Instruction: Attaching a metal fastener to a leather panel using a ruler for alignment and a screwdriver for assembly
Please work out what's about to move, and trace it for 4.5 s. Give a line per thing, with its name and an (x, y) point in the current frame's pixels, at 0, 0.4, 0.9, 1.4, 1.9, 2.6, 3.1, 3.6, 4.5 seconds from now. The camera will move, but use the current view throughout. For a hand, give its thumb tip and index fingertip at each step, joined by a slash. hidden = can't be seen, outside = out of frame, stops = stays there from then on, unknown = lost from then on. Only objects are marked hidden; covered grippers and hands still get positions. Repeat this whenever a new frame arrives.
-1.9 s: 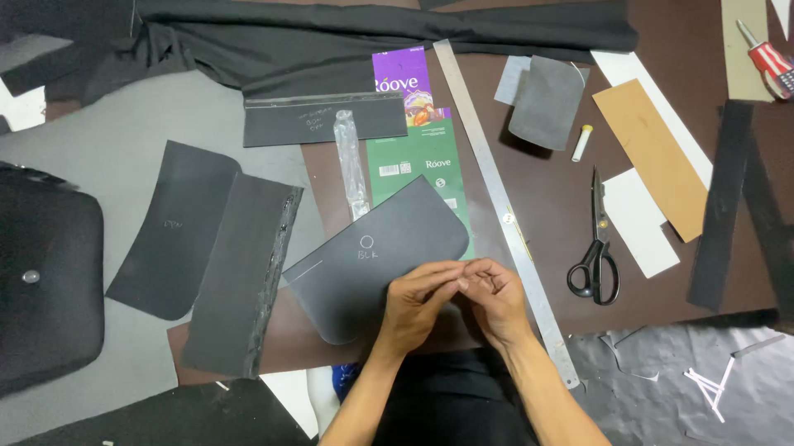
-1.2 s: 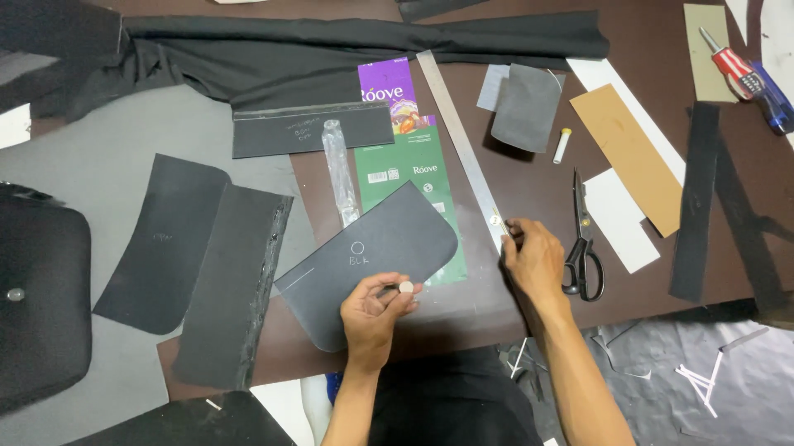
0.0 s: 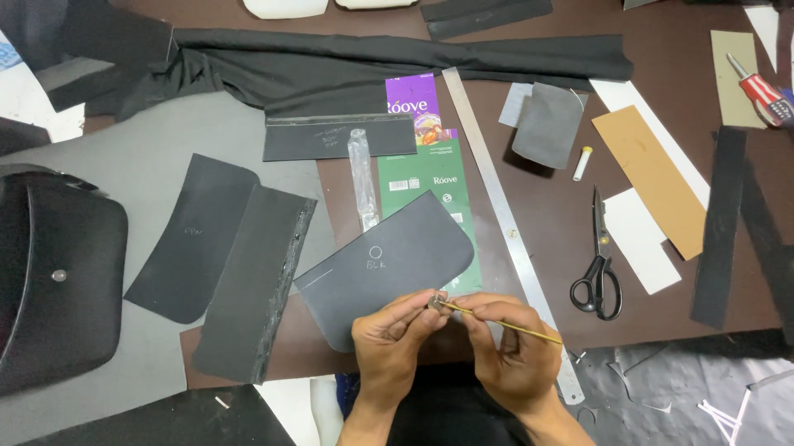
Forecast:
small round metal snap fastener: (438, 302) (437, 301) (436, 300) (437, 300) (436, 299) (446, 389) (451, 402) (454, 404) (453, 393)
thin gold pen refill: (502, 325) (495, 327) (493, 326) (493, 326) (492, 322) outside outside outside outside
left hand: (437, 314)/(437, 295) (438, 314)/(435, 291) (437, 314)/(434, 294) (437, 313)/(434, 293) (431, 310)/(432, 292) (439, 401)/(440, 375) (447, 414)/(449, 387) (450, 417)/(451, 391) (447, 405)/(446, 381)
right hand: (471, 319)/(479, 314) (462, 318)/(470, 318) (460, 318)/(466, 318) (462, 317)/(468, 317) (463, 313)/(467, 314) (472, 433)/(482, 438) (483, 444)/outside outside (474, 437)/(479, 437)

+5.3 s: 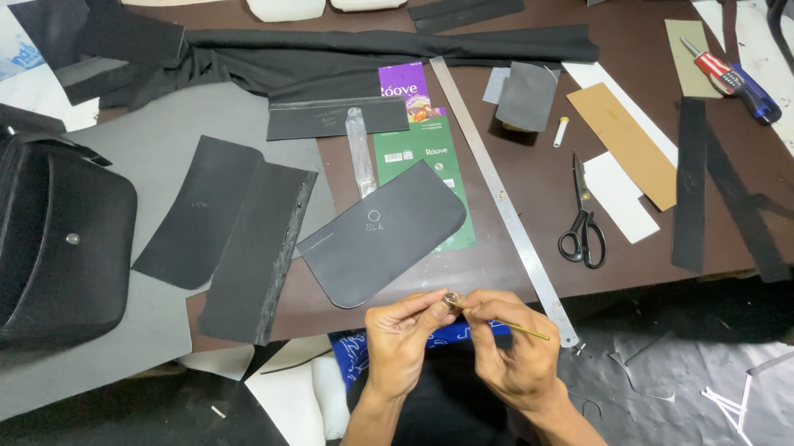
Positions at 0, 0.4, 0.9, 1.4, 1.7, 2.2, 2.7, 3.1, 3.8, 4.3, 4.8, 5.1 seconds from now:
small round metal snap fastener: (452, 300) (453, 301) (451, 300) (454, 300) (454, 298) (452, 295) (452, 280) (451, 230) (428, 232) (398, 235) (416, 237) (434, 259)
thin gold pen refill: (502, 322) (507, 322) (503, 321) (506, 321) (502, 322) (502, 318) (501, 295) (496, 241) (515, 203) (489, 217) stops
left hand: (446, 309)/(445, 291) (444, 309)/(446, 293) (446, 307)/(446, 291) (447, 307)/(449, 290) (447, 306)/(448, 289) (446, 300)/(448, 286) (444, 283)/(447, 270) (443, 232)/(443, 218) (423, 235)/(423, 221) (394, 242)/(393, 228) (411, 243)/(413, 239) (431, 265)/(436, 263)
right hand: (472, 312)/(478, 312) (478, 312)/(480, 311) (479, 313)/(478, 311) (478, 311)/(480, 312) (473, 311)/(476, 311) (476, 306)/(479, 304) (476, 288)/(477, 288) (468, 232)/(473, 239) (493, 217)/(495, 199) (455, 237)/(464, 211) (418, 237)/(416, 226) (434, 263)/(434, 254)

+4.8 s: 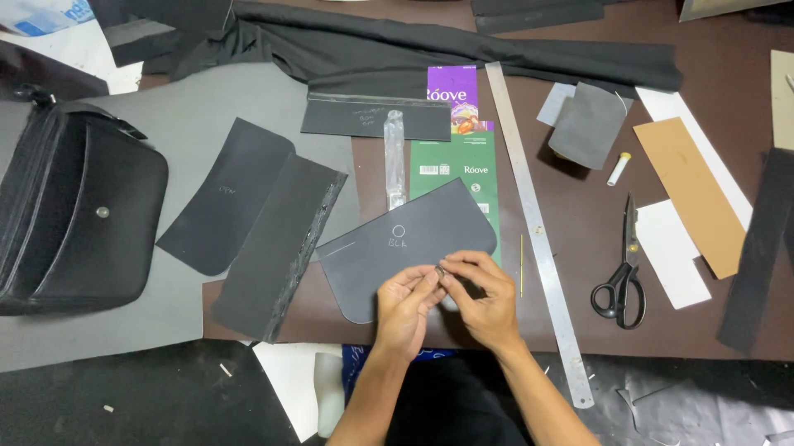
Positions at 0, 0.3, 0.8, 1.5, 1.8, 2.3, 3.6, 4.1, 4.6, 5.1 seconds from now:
small round metal snap fastener: (440, 271) (456, 296) (462, 317) (470, 269) (475, 260) (471, 232) (449, 214) (444, 217) stops
dark leather panel marked BLK with a circle: (406, 249) (406, 249) (406, 249) (410, 248) (436, 255) (444, 246) stops
left hand: (434, 274)/(437, 268) (451, 298)/(457, 296) (460, 317)/(463, 314) (379, 239)/(369, 219) (415, 215)/(422, 211) (436, 231)/(438, 219) (448, 215)/(446, 190) (441, 220)/(444, 194) stops
right hand: (443, 274)/(442, 264) (455, 304)/(457, 296) (468, 322)/(468, 318) (472, 278)/(477, 263) (476, 262)/(475, 256) (472, 239)/(474, 230) (453, 215)/(462, 200) (450, 220)/(453, 198) stops

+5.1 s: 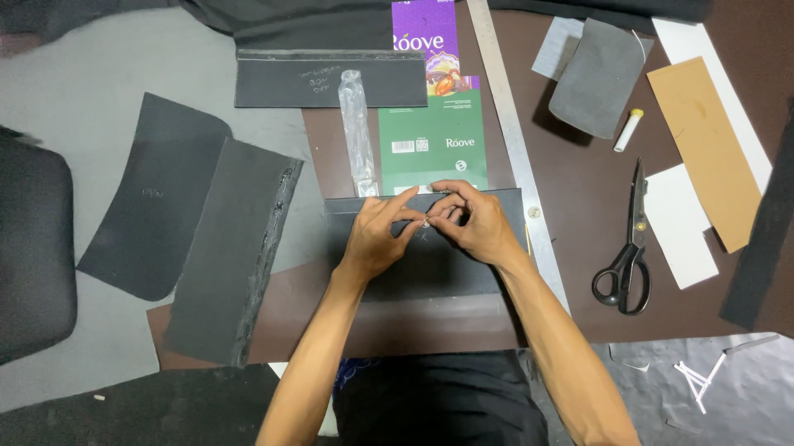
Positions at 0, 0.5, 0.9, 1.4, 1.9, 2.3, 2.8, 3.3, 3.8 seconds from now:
right hand: (431, 224)/(430, 188) (431, 226)/(432, 189) (430, 226)/(432, 191) (431, 226)/(433, 192) (431, 224)/(434, 192) (445, 213)/(443, 181) (449, 206)/(455, 172) (448, 208)/(453, 175) (440, 216)/(436, 188)

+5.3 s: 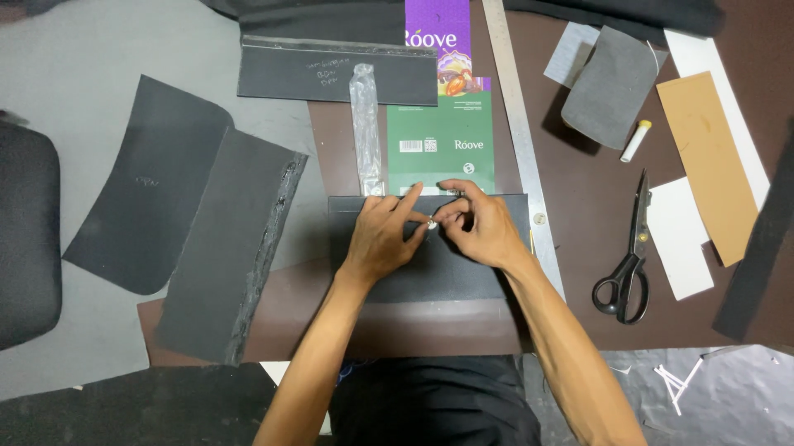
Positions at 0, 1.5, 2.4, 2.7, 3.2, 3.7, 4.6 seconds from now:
left hand: (426, 223)/(423, 185) (425, 230)/(425, 177) (419, 234)/(418, 181) (417, 247)/(410, 218) (416, 246)/(411, 218) (418, 244)/(412, 216) (418, 242)/(415, 233)
right hand: (446, 224)/(440, 188) (444, 230)/(434, 174) (443, 239)/(437, 173) (440, 236)/(439, 175) (438, 236)/(441, 170) (439, 232)/(447, 170) (440, 230)/(449, 170)

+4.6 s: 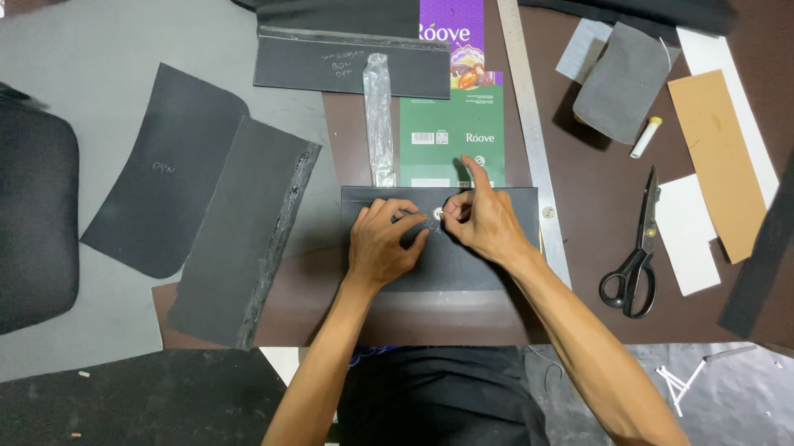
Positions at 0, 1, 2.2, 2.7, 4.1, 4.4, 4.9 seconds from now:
small round metal snap fastener: (439, 213) (438, 212) (490, 191) (572, 192) (571, 198) stops
left hand: (427, 230)/(425, 221) (423, 229)/(438, 214) (431, 230)/(422, 200) (430, 232)/(423, 201) (361, 302)/(359, 329) (362, 293)/(357, 319) (364, 275)/(357, 302)
right hand: (449, 218)/(460, 158) (446, 217)/(456, 157) (499, 197)/(535, 157) (582, 192)/(602, 174) (512, 289)/(510, 302) (516, 289)/(511, 299) (513, 269)/(511, 286)

